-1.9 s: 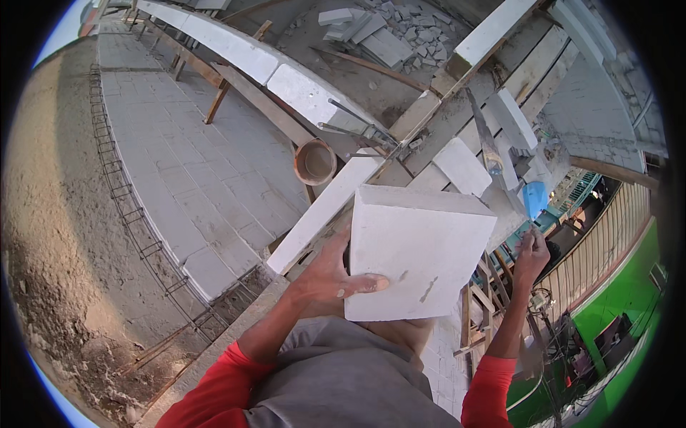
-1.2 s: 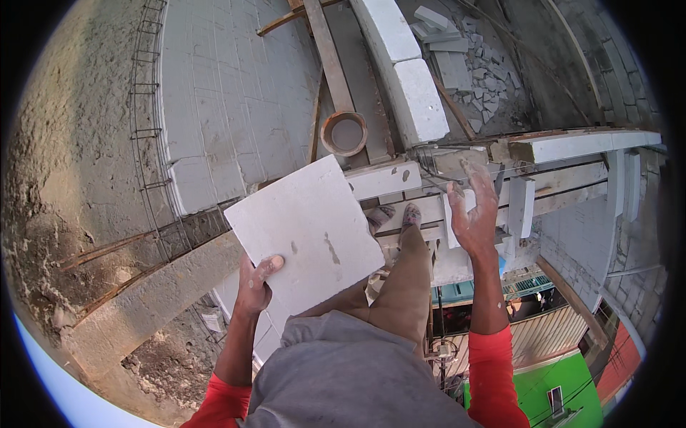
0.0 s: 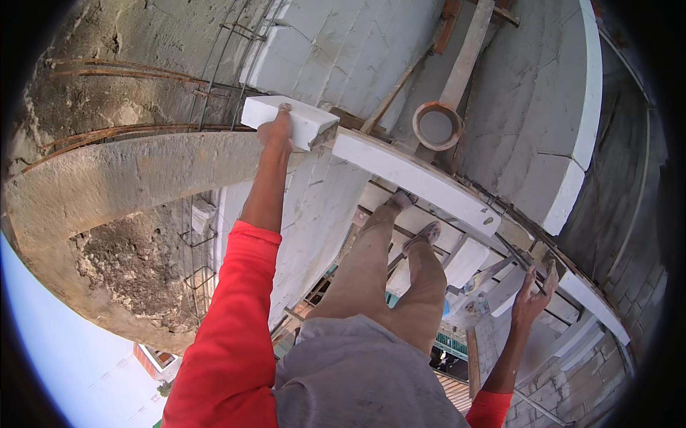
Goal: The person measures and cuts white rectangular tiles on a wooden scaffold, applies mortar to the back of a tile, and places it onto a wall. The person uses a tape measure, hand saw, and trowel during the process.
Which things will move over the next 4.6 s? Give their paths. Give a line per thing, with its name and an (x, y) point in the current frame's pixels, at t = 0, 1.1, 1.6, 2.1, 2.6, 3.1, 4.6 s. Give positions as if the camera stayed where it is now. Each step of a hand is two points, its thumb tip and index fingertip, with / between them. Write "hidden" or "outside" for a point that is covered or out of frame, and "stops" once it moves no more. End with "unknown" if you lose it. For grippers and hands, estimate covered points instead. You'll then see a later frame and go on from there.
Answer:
white cut block: (289, 120) (296, 94) (301, 107) (349, 87) (364, 101) (297, 108) (313, 122)
left hand: (287, 105)/(278, 122) (306, 109)/(314, 120) (349, 253)/(346, 257) (265, 236)/(272, 237) (277, 101)/(273, 101) (244, 83)/(254, 76) (354, 256)/(359, 256)
right hand: (540, 274)/(549, 267) (328, 112)/(326, 81) (325, 121)/(325, 90) (369, 108)/(380, 78) (392, 135)/(398, 95) (326, 127)/(320, 91) (326, 134)/(334, 111)

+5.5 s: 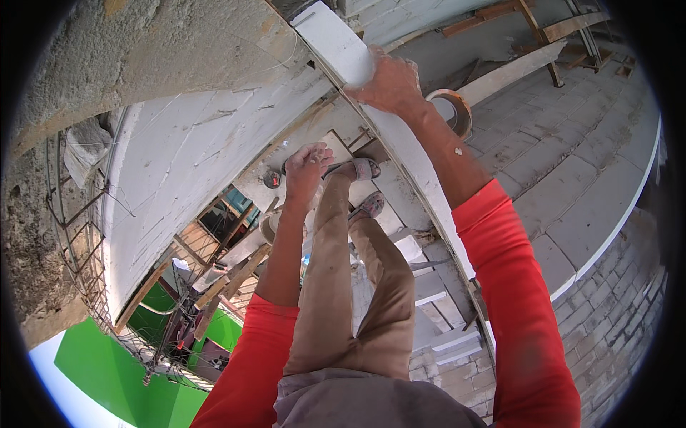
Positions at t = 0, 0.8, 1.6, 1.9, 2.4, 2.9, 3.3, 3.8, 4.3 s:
white cut block: (334, 45) (347, 54) (344, 49) (333, 52) (346, 54) (326, 44) (350, 66) (336, 60) (335, 46)
small grey-brown stone: (359, 35) (359, 35) (359, 35) (359, 35) (364, 37) (342, 4) (336, 41) (341, 43) (373, 96)
left hand: (319, 147)/(326, 146) (350, 57)/(329, 49) (343, 61)/(326, 53) (334, 64)/(310, 58) (338, 65)/(317, 57) (341, 70)/(324, 58) (344, 55)/(335, 52) (341, 58)/(334, 47) (345, 58)/(339, 60)
right hand: (351, 90)/(374, 51) (371, 81)/(374, 74) (372, 81)/(372, 74) (364, 62)/(374, 66) (350, 45)/(347, 56) (337, 10)/(332, 9) (348, 10)/(364, 42) (346, 33)/(349, 30) (376, 96)/(385, 115)

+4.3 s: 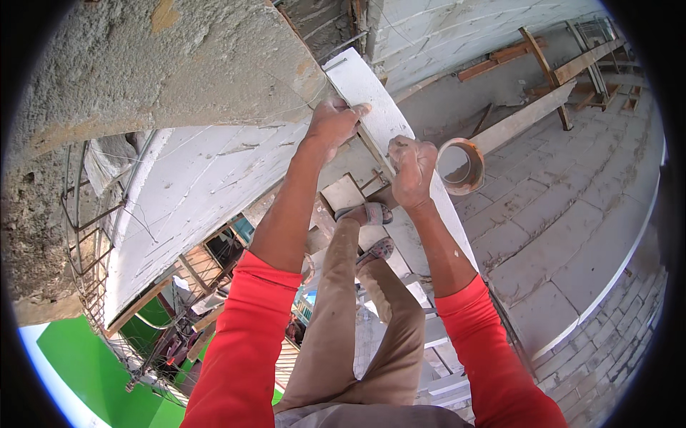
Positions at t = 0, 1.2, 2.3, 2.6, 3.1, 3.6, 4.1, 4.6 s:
white cut block: (362, 94) (379, 111) stops
mortar trowel: hidden hidden hidden (319, 291) (295, 249) (270, 261) (263, 262) (328, 305)
left hand: (370, 106)/(363, 107) (330, 229)/(328, 223) (551, 329)/(571, 318) (575, 297)/(586, 288) (581, 308)/(588, 307) (569, 306)/(576, 305) (578, 315)/(585, 312) (583, 303)/(586, 312)
right hand: (399, 148)/(405, 167) (567, 313)/(574, 325) (346, 342)/(340, 338) (291, 301)/(286, 297) (300, 248)/(288, 239) (267, 258)/(256, 249) (246, 259)/(244, 258) (326, 303)/(322, 299)

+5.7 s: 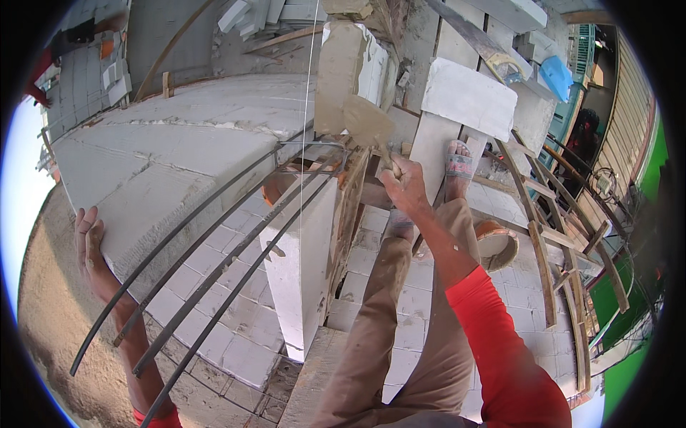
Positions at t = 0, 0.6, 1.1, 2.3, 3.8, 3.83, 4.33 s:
mortar trowel: (371, 126) (356, 106) (389, 122) (355, 76) (377, 63) (373, 63) (414, 83)
left hand: (92, 236)/(95, 213) (92, 240)/(86, 218) (106, 234)/(94, 212) (115, 223)/(108, 210) (106, 236)/(102, 214) (109, 238)/(102, 214) (88, 243)/(91, 219)
right hand: (381, 174)/(385, 168) (401, 106)/(380, 86) (435, 120)/(417, 98) (382, 51)/(365, 32) (410, 81)/(396, 58) (406, 80)/(392, 58) (431, 111)/(427, 89)

